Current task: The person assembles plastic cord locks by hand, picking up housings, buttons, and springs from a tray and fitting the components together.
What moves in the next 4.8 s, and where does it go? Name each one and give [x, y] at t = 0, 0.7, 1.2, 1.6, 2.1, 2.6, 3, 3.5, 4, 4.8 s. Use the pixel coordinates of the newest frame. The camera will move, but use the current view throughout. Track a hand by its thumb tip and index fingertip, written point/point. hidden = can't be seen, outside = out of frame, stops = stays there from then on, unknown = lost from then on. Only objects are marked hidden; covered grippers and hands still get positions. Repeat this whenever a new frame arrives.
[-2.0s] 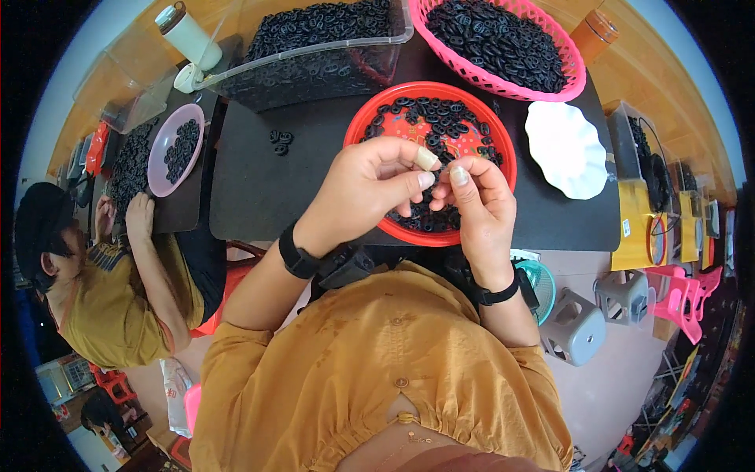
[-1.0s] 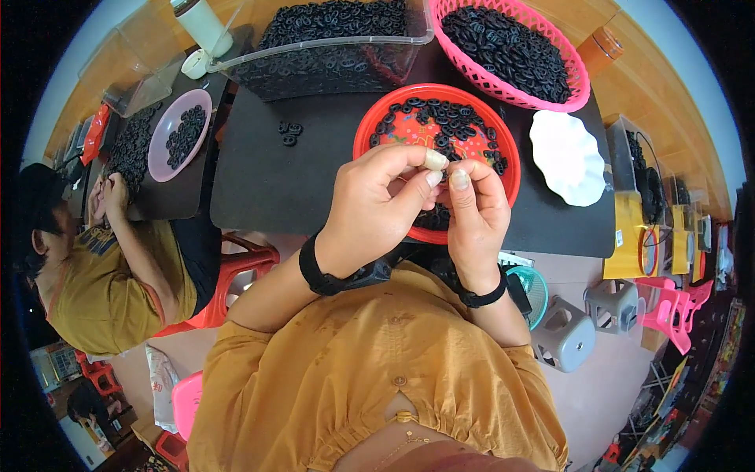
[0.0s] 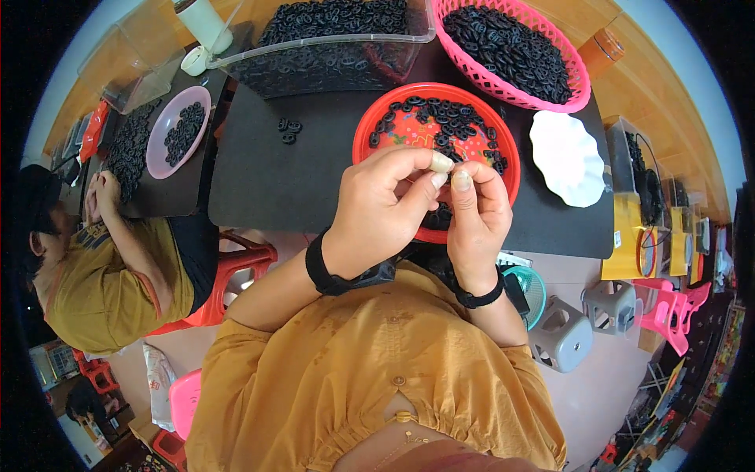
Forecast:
small black plastic button: [452, 172] [470, 157] [496, 171] [492, 177] [489, 183] [470, 172] [465, 165] [452, 160] [431, 165] hidden
black cord lock housing: hidden hidden hidden hidden hidden [443, 179] [435, 170] [433, 176] [426, 175] [423, 187]
left hand: [437, 178]/[441, 164] [435, 132]/[444, 124] [378, 174]/[378, 167] [396, 158]/[397, 147] [431, 170]/[430, 160] [446, 167]/[461, 170] [425, 170]/[438, 160] [421, 177]/[423, 154] [416, 178]/[413, 168] [412, 183]/[401, 174]
right hand: [458, 177]/[454, 169] [470, 165]/[468, 143] [498, 175]/[493, 163] [494, 180]/[489, 170] [490, 186]/[486, 176] [476, 175]/[471, 162] [473, 164]/[468, 153] [459, 165]/[455, 153] [438, 169]/[438, 159] [426, 197]/[425, 171]

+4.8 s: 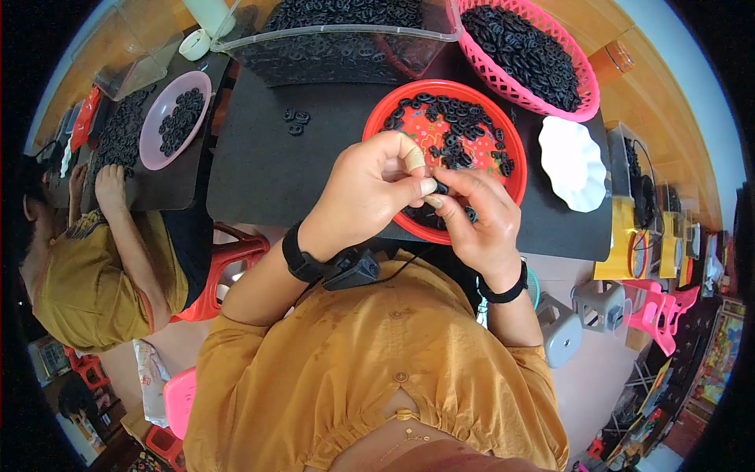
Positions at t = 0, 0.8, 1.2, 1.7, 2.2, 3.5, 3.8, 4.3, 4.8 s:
small black plastic button: hidden hidden hidden hidden [427, 148] [428, 159] [430, 162] [453, 160] [460, 166]
left hand: [429, 183]/[419, 174] [424, 195]/[425, 183] [423, 196]/[424, 187] [424, 197]/[425, 188] [415, 163]/[411, 147] [421, 159]/[428, 151] [423, 161]/[430, 151] [441, 164]/[448, 149] [446, 168]/[453, 155]
right hand: [441, 197]/[444, 172] [499, 136]/[500, 125] [452, 138]/[450, 114] [437, 125]/[442, 117] [445, 167]/[445, 160] [496, 161]/[496, 156] [493, 189]/[491, 184] [457, 176]/[451, 176] [466, 175]/[458, 172]

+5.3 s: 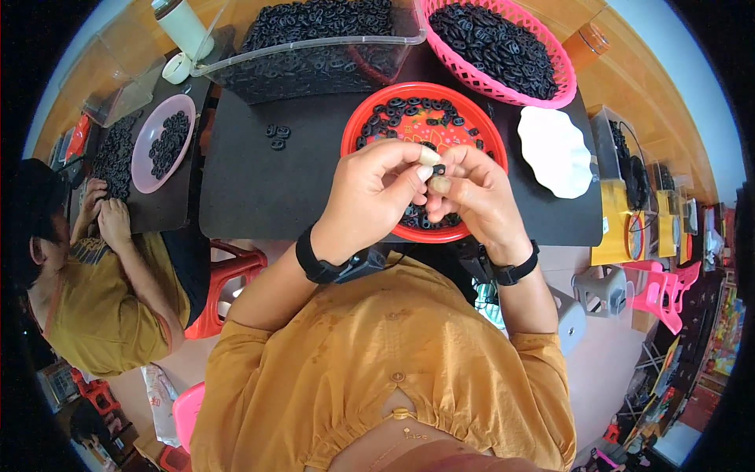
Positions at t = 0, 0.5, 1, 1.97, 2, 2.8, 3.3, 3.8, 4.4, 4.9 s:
small black plastic button: [439, 169] [479, 157] [488, 170] [474, 170] [474, 170] hidden hidden hidden hidden hidden
left hand: [422, 168]/[433, 160] [403, 174]/[405, 169] [417, 203]/[415, 199] [443, 191]/[449, 177] [442, 192]/[447, 178] [430, 194]/[434, 179] [422, 187]/[426, 173] [418, 182]/[412, 170] [421, 180]/[422, 167] [401, 195]/[402, 179]
right hand: [442, 173]/[437, 164] [477, 162]/[472, 151] [489, 175]/[487, 161] [481, 174]/[471, 166] [481, 174]/[472, 166] [453, 186]/[450, 176] [442, 180]/[439, 172] [433, 197]/[443, 170] [439, 195]/[444, 178] [489, 129]/[488, 122]

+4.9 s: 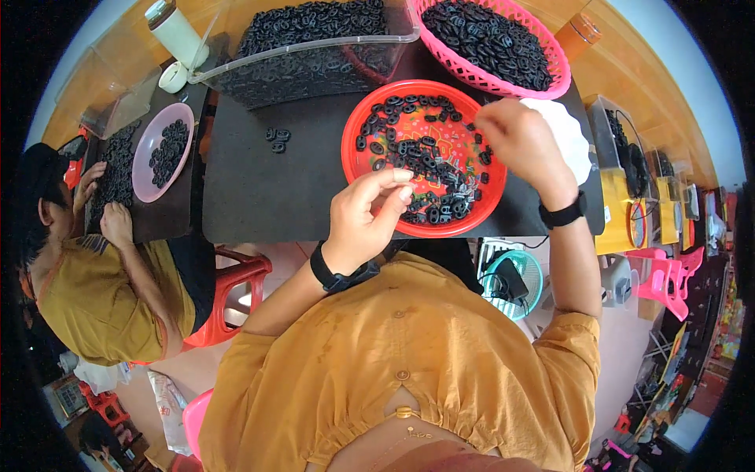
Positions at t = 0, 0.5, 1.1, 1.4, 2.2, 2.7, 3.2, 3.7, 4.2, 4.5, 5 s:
small metal spring: hidden hidden hidden hidden [434, 184] [474, 172] [469, 170] [490, 155] [478, 156] [477, 157] [472, 156]
small black plastic button: hidden hidden hidden hidden hidden hidden hidden [449, 117] [471, 152] stops
left hand: [403, 192]/[403, 176] [404, 194]/[406, 184] [404, 195]/[405, 184] [404, 192]/[405, 180] [424, 174]/[430, 184] [379, 134]/[382, 126] [422, 119]/[415, 112] [448, 124]/[449, 114] [462, 156]/[470, 141] [461, 160]/[466, 142] [457, 158]/[462, 142]
right hand: [486, 123]/[484, 116] [472, 157]/[466, 151] [465, 167]/[465, 163] [464, 168]/[463, 163] [440, 191]/[443, 182] [483, 179]/[480, 176] [476, 177]/[473, 175] [495, 163]/[489, 156] [486, 163]/[482, 155] stops

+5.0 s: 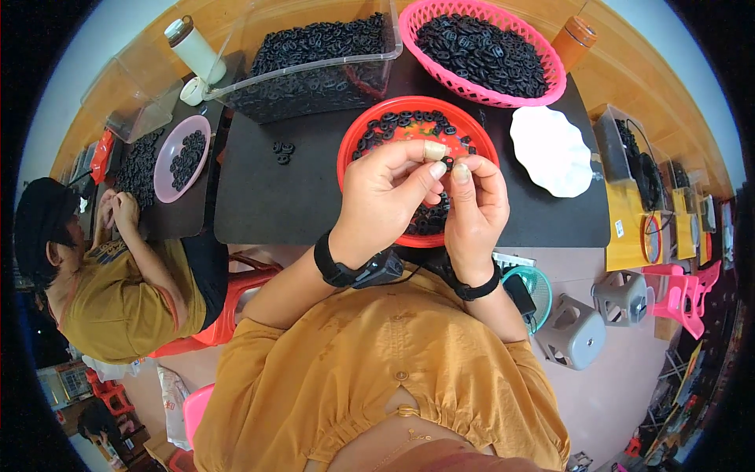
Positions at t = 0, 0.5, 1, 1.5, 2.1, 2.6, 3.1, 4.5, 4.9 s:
small black plastic button: [447, 162] [446, 159] [451, 178] [491, 153] [469, 167] [450, 176] [457, 188] hidden hidden
black cord lock housing: hidden hidden hidden hidden [420, 170] [438, 177] [431, 191] [410, 187] [409, 188]
left hand: [437, 167]/[443, 151] [433, 165]/[437, 151] [440, 174]/[438, 164] [393, 141]/[396, 135] [421, 180]/[417, 170] [434, 186]/[443, 177] [426, 195]/[429, 182] [402, 191]/[404, 179] [393, 187]/[391, 173]
right hand: [462, 171]/[462, 163] [451, 168]/[452, 159] [461, 179]/[444, 158] [509, 158]/[495, 151] [479, 172]/[472, 163] [457, 182]/[450, 166] [464, 189]/[463, 175] [421, 182]/[422, 172] [408, 198]/[411, 166]

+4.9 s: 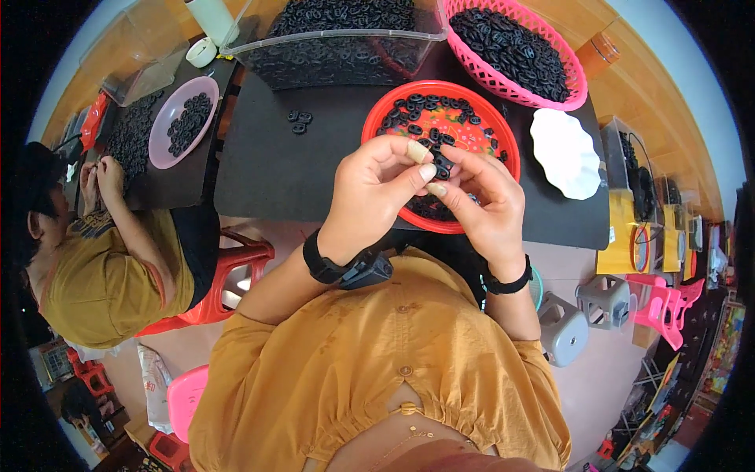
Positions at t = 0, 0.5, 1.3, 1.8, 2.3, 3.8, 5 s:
left hand: [425, 169]/[425, 155] [430, 178]/[429, 169] [420, 174]/[421, 158] [400, 176]/[401, 160] [401, 173]/[404, 163] [443, 154]/[441, 140] [474, 174]/[479, 163]
right hand: [438, 182]/[445, 151] [440, 195]/[443, 167] [473, 153]/[481, 128] [491, 143]/[484, 139] [486, 164]/[486, 161] [497, 172]/[491, 172] [489, 177]/[484, 170]

